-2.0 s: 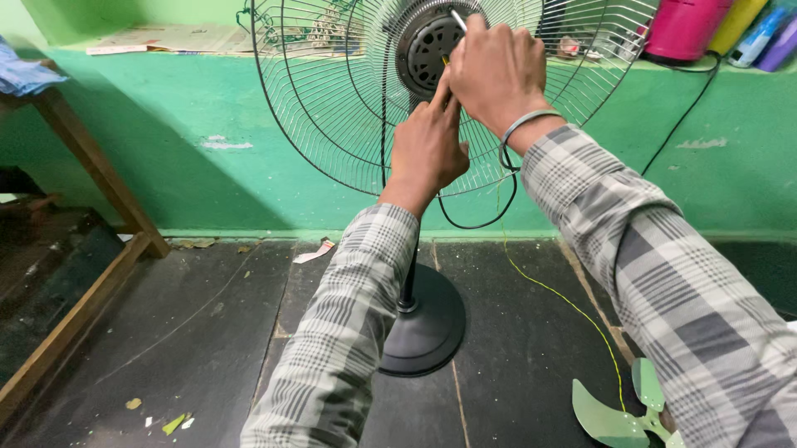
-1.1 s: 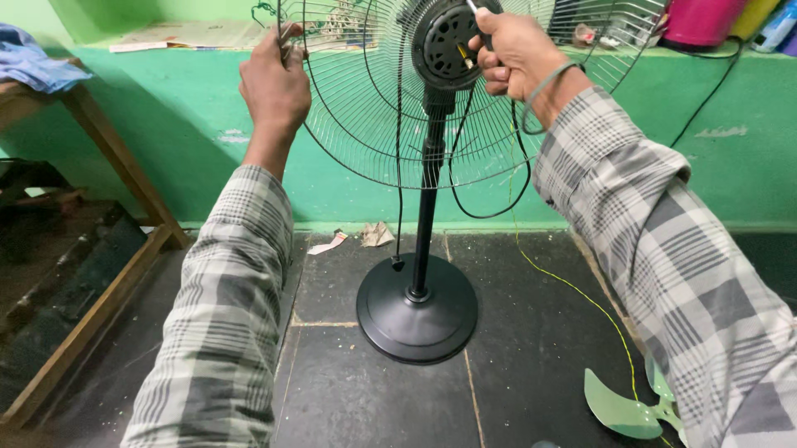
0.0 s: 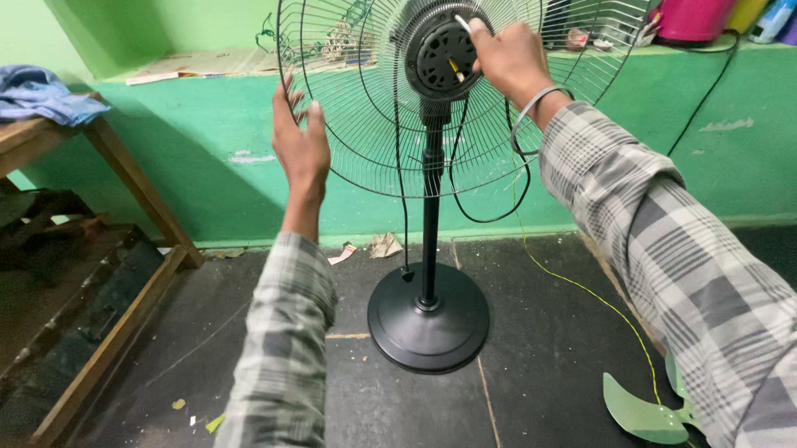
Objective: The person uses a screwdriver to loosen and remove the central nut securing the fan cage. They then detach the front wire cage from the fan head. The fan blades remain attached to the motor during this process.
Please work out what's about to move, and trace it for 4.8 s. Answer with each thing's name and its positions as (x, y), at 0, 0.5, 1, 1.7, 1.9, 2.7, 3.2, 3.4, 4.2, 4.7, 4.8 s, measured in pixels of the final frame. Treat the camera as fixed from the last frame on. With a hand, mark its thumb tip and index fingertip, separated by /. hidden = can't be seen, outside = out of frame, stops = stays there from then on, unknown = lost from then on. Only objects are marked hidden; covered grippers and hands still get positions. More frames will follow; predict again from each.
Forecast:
black-handled screwdriver: (470, 30) (474, 21) (476, 46) (413, 115) (411, 113) (469, 33) (471, 30) (470, 25) (480, 30) (481, 41) (473, 28)
left hand: (316, 107)/(286, 77) (332, 127)/(279, 88) (338, 135)/(271, 77) (410, 120)/(385, 76) (410, 118)/(403, 81) (331, 134)/(282, 86) (333, 136)/(285, 89) stops
right hand: (472, 26)/(483, 69) (480, 12)/(481, 60) (480, 25)/(486, 64) (429, 75)/(415, 116) (423, 92)/(411, 130) (470, 35)/(464, 59) (472, 32)/(467, 54) (472, 31)/(470, 60) (470, 33)/(484, 54) (481, 26)/(473, 69) (474, 28)/(480, 61)

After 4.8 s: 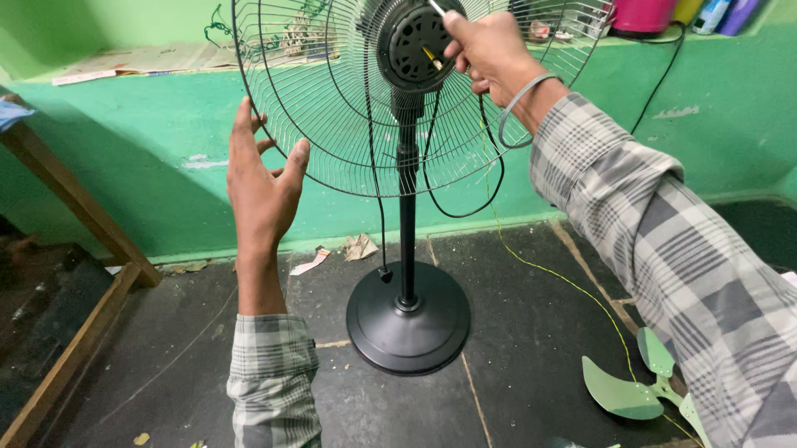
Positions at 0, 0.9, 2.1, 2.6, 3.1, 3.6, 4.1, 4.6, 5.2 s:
black-handled screwdriver: (446, 17) (457, 31) (452, 29) (454, 30) (454, 28) (443, 13) (457, 36) (450, 9) (446, 4)
left hand: (306, 145)/(242, 96) (304, 145)/(237, 95) (304, 144)/(239, 95) (307, 144)/(241, 94) (308, 145)/(241, 95) (313, 148)/(247, 95) (306, 147)/(245, 98) (282, 150)/(257, 110) (279, 145)/(250, 104)
right hand: (447, 17)/(455, 54) (462, 11)/(459, 62) (453, 12)/(455, 58) (458, 10)/(459, 54) (461, 6)/(453, 50) (443, 17)/(455, 55) (456, 13)/(454, 52) (445, 11)/(472, 24) (446, 6)/(473, 35)

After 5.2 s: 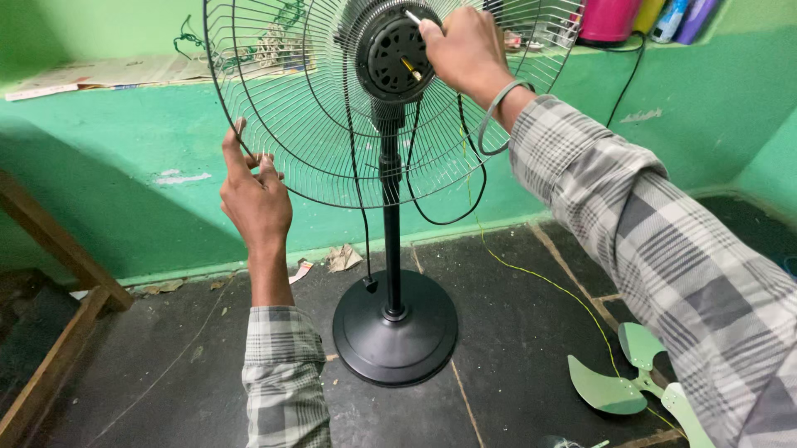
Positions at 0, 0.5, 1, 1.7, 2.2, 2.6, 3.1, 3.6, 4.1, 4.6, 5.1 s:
black-handled screwdriver: (422, 24) (428, 23) (422, 24) hidden hidden (446, 24) (446, 31) (445, 38) (430, 132) (424, 120) (417, 120)
wire fan cage with motor head: (396, 63) (394, 63) (393, 68) (394, 66) (394, 65) (398, 66) (399, 66) (400, 67) (396, 68) (396, 84) (395, 86)
left hand: (265, 159)/(236, 120) (262, 160)/(235, 122) (266, 164)/(237, 124) (275, 166)/(236, 125) (275, 168)/(244, 127) (275, 168)/(244, 127) (275, 165)/(254, 136) (277, 168)/(257, 141) (279, 172)/(257, 146) stops
right hand: (423, 25)/(448, 52) (429, 22)/(456, 41) (429, 15)/(445, 29) unknown

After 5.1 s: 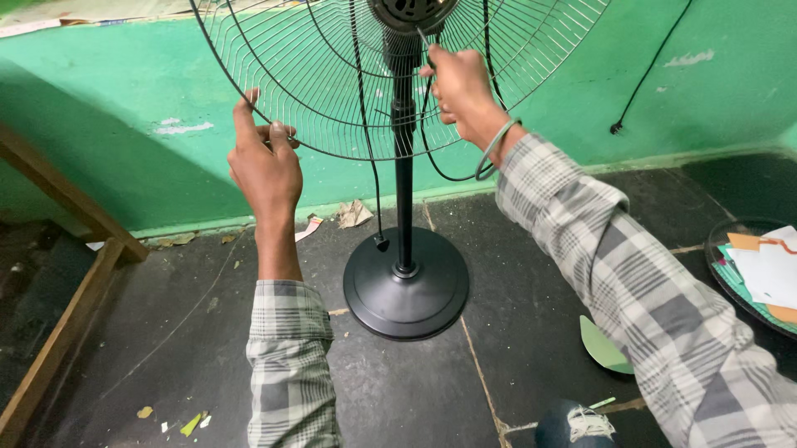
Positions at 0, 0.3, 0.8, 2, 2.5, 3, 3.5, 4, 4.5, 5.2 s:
black-handled screwdriver: (431, 60) (429, 64) (441, 49) (432, 64) (434, 58) (445, 65) (440, 56) (451, 49) (446, 52) (453, 231)
wire fan cage with motor head: (407, 14) (407, 11) (409, 9) (411, 5) outside outside outside outside (415, 1) outside
left hand: (275, 126)/(252, 89) (275, 127)/(256, 92) (277, 126)/(258, 91) (288, 127)/(273, 96) (292, 128)/(275, 97) (297, 130)/(280, 98) (304, 131)/(291, 92) (311, 134)/(296, 95) (314, 135)/(294, 94) (433, 202)/(441, 192)
right hand: (434, 52)/(427, 77) (428, 43)/(426, 77) (431, 61)/(457, 73) (438, 41)/(426, 73) (422, 48)/(439, 77) (448, 47)/(440, 73) (442, 36)/(436, 65) (438, 42)/(457, 76) (437, 58)/(457, 57) (467, 222)/(437, 222)

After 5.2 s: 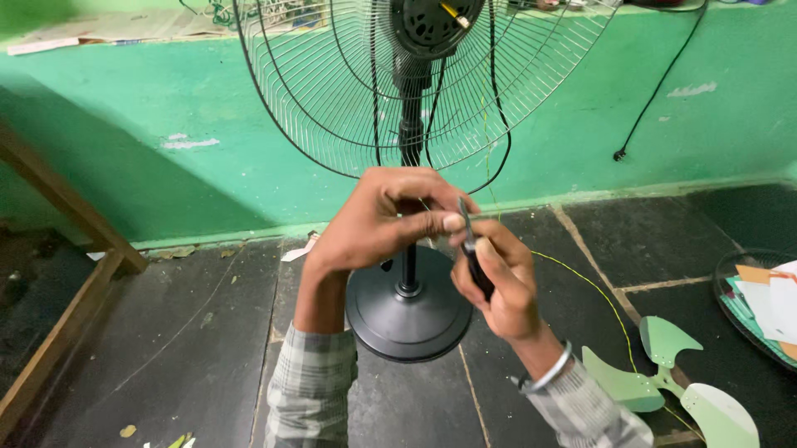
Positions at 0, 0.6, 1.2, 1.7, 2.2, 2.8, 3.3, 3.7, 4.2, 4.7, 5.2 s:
black-handled screwdriver: (473, 251) (505, 300) (494, 286) (478, 158) (458, 94) (458, 87) (462, 85) (457, 86) (457, 83) (459, 77) (467, 76)
left hand: (456, 222)/(463, 213) (507, 286)/(519, 263) (498, 252)/(505, 226) (312, 131)/(259, 111) (319, 148)/(304, 126) (320, 149)/(306, 128) (320, 149)/(304, 124) (320, 150)/(305, 125) (320, 150)/(304, 125) (358, 154)/(346, 133) (373, 161)/(367, 139)
right hand: (486, 242)/(456, 242) (524, 284)/(484, 322) (510, 267)/(475, 309) (482, 149)/(469, 125) (454, 99)/(452, 73) (451, 91)/(451, 66) (455, 86)/(457, 62) (454, 90)/(454, 66) (453, 88)/(454, 64) (455, 77)/(450, 83) (455, 73)/(464, 97)

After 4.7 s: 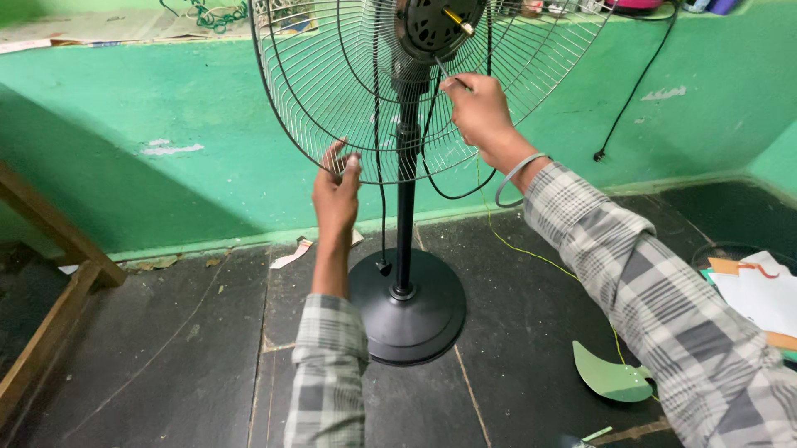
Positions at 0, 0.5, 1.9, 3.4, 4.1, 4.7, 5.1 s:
left hand: (353, 158)/(339, 137) (367, 165)/(360, 143) (371, 179)/(363, 136) (325, 152)/(316, 136) stops
right hand: (448, 81)/(443, 87) (449, 77)/(457, 101) (449, 88)/(467, 88) (444, 80)/(477, 91) (452, 64)/(471, 100) (455, 69)/(473, 104) (458, 66)/(473, 109)

